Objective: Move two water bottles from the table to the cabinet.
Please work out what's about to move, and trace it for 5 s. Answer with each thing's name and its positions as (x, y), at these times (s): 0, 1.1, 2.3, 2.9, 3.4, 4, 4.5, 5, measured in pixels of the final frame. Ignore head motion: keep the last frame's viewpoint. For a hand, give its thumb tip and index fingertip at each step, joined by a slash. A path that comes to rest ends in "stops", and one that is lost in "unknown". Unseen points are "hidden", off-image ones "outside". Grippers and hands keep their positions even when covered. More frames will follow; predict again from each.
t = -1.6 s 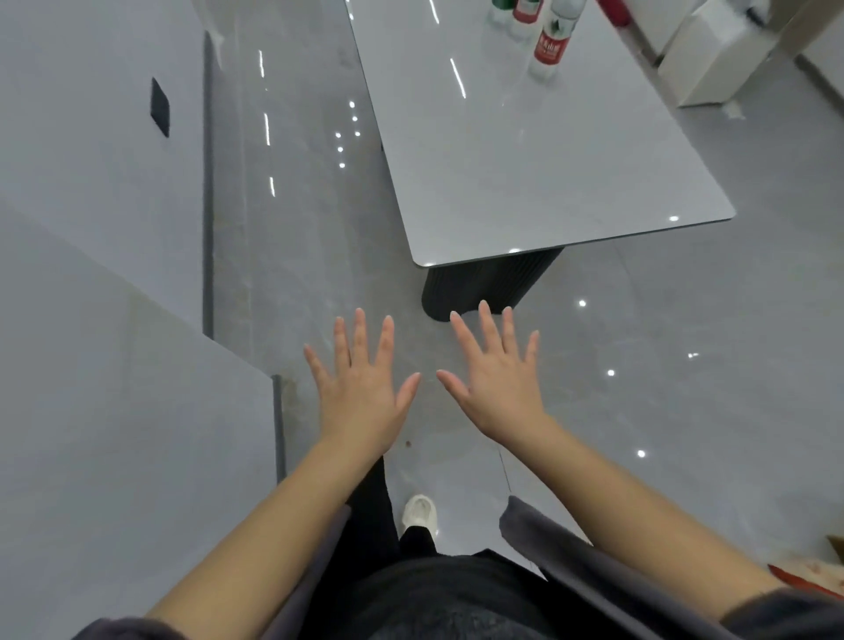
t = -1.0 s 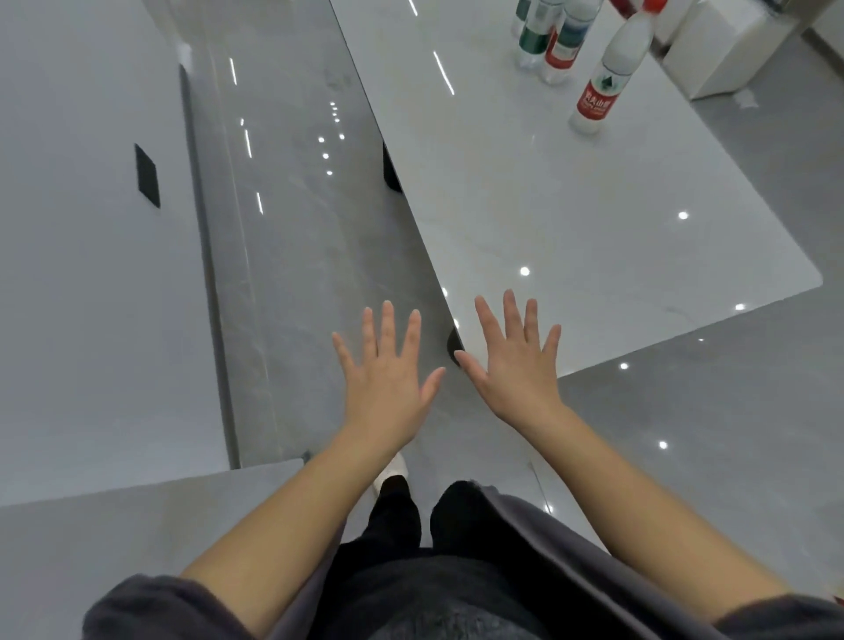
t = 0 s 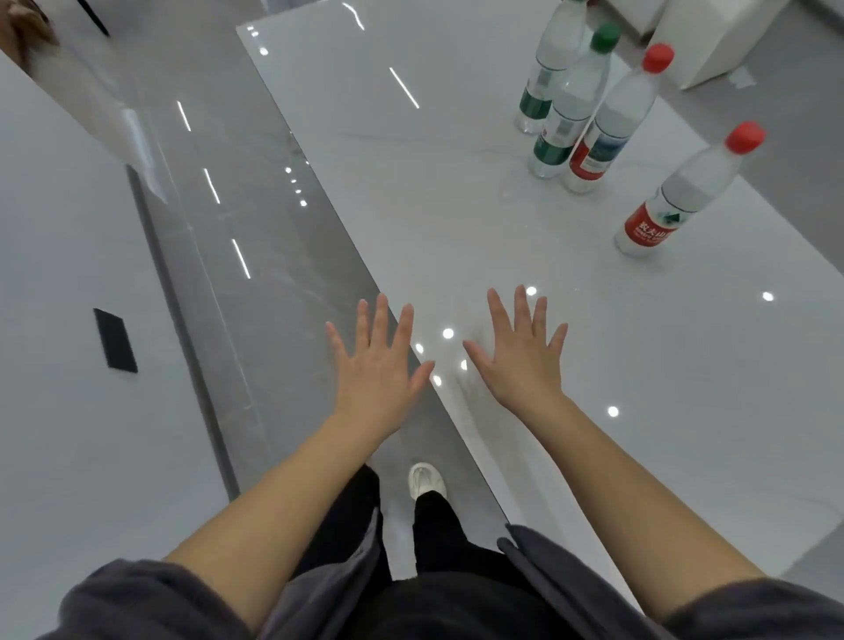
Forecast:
green-capped water bottle: (572, 106) (572, 106) (546, 148) (525, 174) (546, 223) (524, 486) hidden hidden
red-capped water bottle: (686, 193) (686, 193) (631, 211) (589, 233) (572, 292) (479, 617) hidden hidden
left hand: (431, 355)/(404, 299) (505, 184)/(509, 141) (539, 175)/(544, 148) (507, 204)/(514, 185) (513, 253)/(539, 228) (451, 505)/(497, 491) unknown
right hand: (470, 336)/(498, 288) (557, 226)/(607, 214) (578, 213)/(614, 226) (541, 232)/(573, 246) (524, 279)/(569, 304) (451, 521)/(480, 591) unknown

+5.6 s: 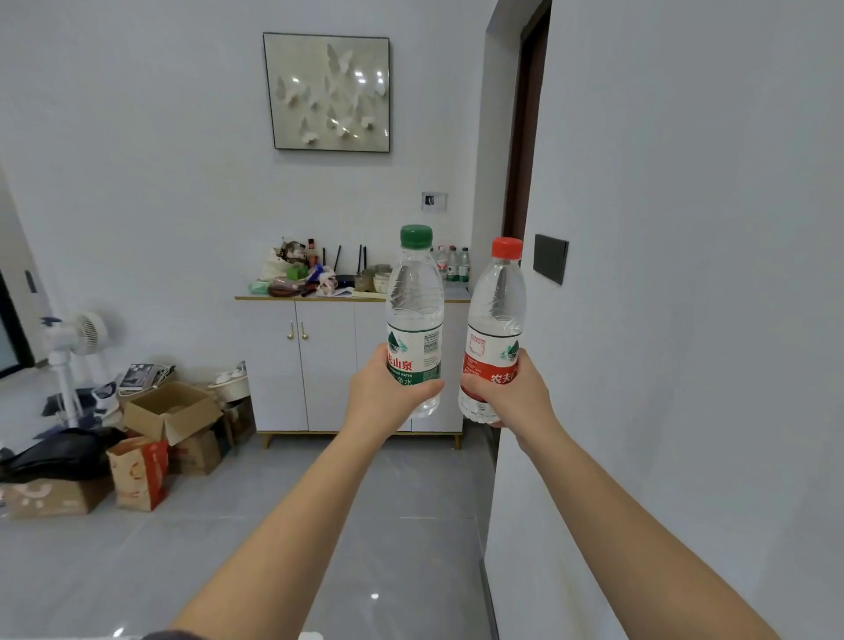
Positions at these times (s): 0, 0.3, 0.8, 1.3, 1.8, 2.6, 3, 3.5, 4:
green-capped water bottle: (415, 321) (417, 307) (417, 281) (410, 273) (411, 262) (433, 261) (441, 264) (447, 270) (450, 272)
red-capped water bottle: (493, 331) (473, 312) (466, 289) (451, 278) (446, 267) (457, 266) (461, 268) (465, 272) (467, 276)
left hand: (444, 381)/(413, 347) (437, 351)/(414, 328) (434, 311)/(416, 298) (421, 294)/(409, 285) (420, 280)/(409, 273) (440, 275)/(432, 270) (446, 276)/(439, 272) (450, 282)/(445, 278) (454, 284)/(448, 280)
right hand: (458, 377)/(492, 347) (448, 345)/(472, 326) (447, 311)/(467, 299) (434, 294)/(449, 286) (431, 280)/(444, 273) (446, 276)/(456, 271) (451, 276)/(461, 273) (454, 278)/(464, 279) (457, 285)/(466, 280)

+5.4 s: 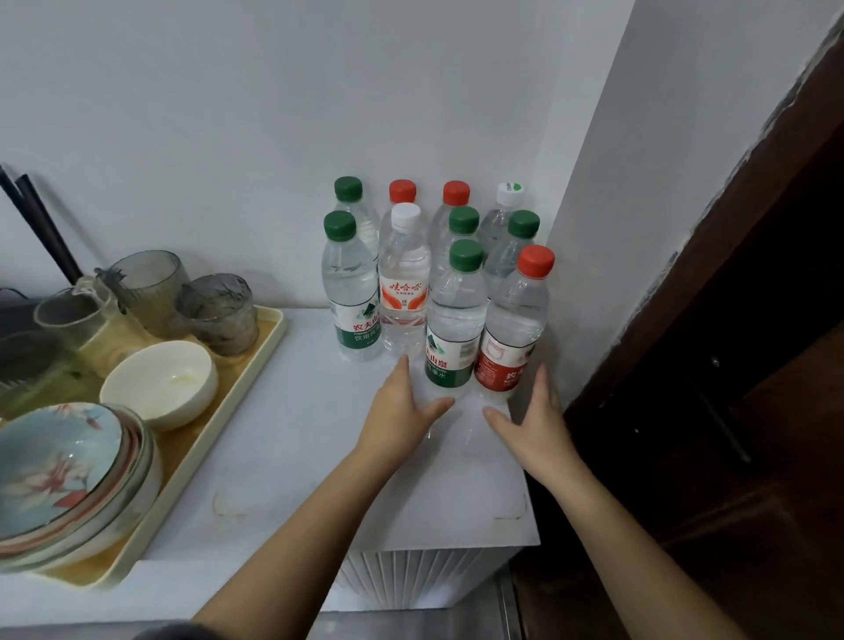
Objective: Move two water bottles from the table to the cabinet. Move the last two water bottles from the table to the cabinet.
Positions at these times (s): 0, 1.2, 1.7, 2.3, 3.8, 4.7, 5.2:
left hand: (452, 398)/(410, 355) outside unknown
right hand: (481, 409)/(538, 363) outside unknown

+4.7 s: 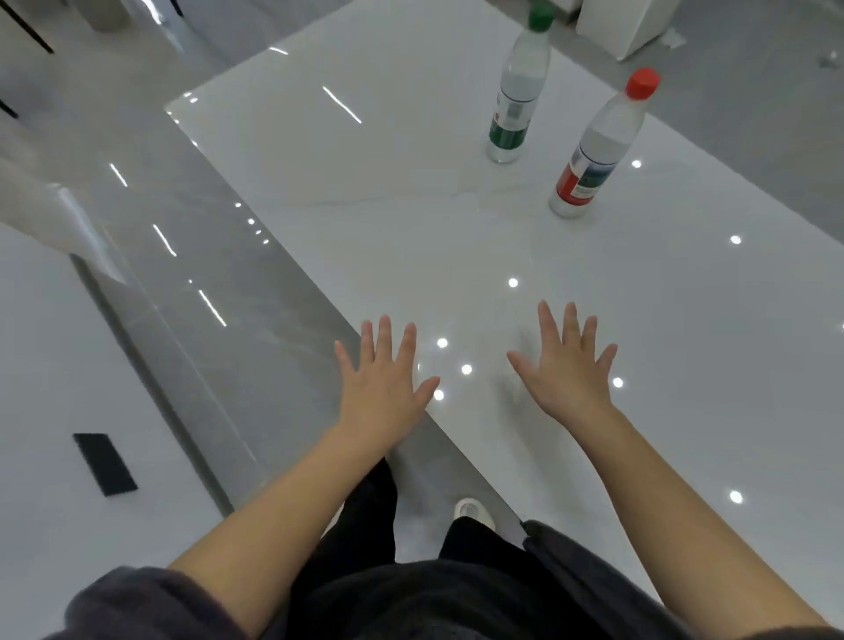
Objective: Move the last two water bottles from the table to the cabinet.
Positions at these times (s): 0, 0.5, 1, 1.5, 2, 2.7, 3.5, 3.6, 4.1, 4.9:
green-capped water bottle: (520, 86) (520, 86) (524, 120) (499, 159) (513, 188) (766, 600) hidden hidden hidden hidden
red-capped water bottle: (603, 145) (603, 145) (610, 166) (573, 197) (574, 254) outside hidden hidden hidden hidden
left hand: (435, 369)/(407, 315) (444, 211)/(426, 155) (506, 153)/(497, 108) (499, 176)/(497, 145) (502, 215)/(504, 185) outside/(718, 619) unknown
right hand: (513, 347)/(548, 301) (515, 214)/(588, 188) (553, 182)/(598, 182) (529, 194)/(558, 198) (526, 247)/(554, 254) outside unknown

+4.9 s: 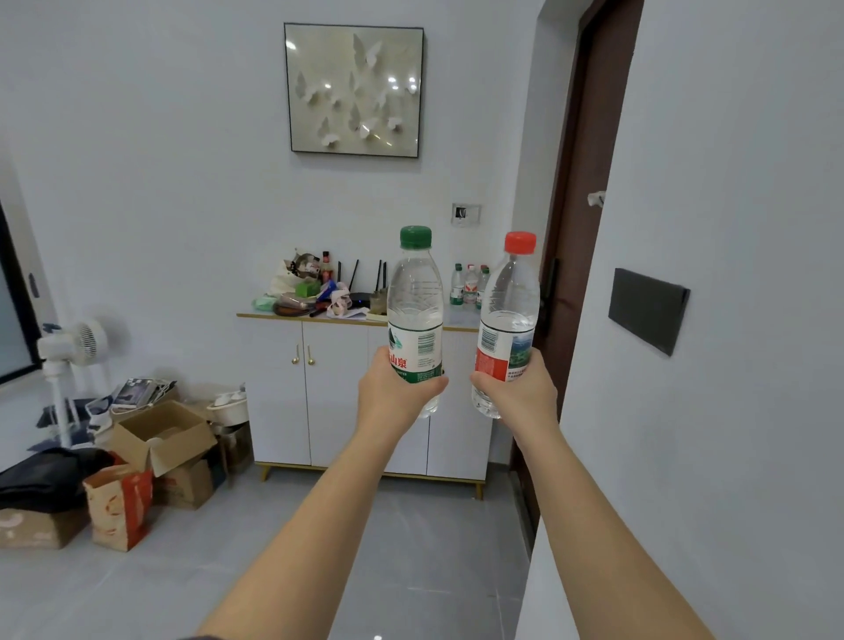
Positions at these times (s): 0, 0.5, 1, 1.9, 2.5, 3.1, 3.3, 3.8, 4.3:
green-capped water bottle: (415, 321) (415, 289) (422, 272) (451, 263) (454, 276) (453, 296) stops
red-capped water bottle: (506, 325) (478, 300) (475, 285) (483, 270) (476, 281) (471, 297) stops
left hand: (447, 375)/(412, 352) (432, 326)/(411, 307) (434, 299)/(419, 286) (462, 282)/(450, 275) (461, 292)/(454, 285) (460, 306)/(451, 302) stops
right hand: (471, 374)/(502, 347) (451, 331)/(476, 312) (452, 307)/(471, 296) (469, 285)/(482, 277) (464, 293)/(476, 286) (460, 308)/(470, 302) (461, 309)/(475, 301) (468, 309)/(473, 305) (471, 308)/(478, 306)

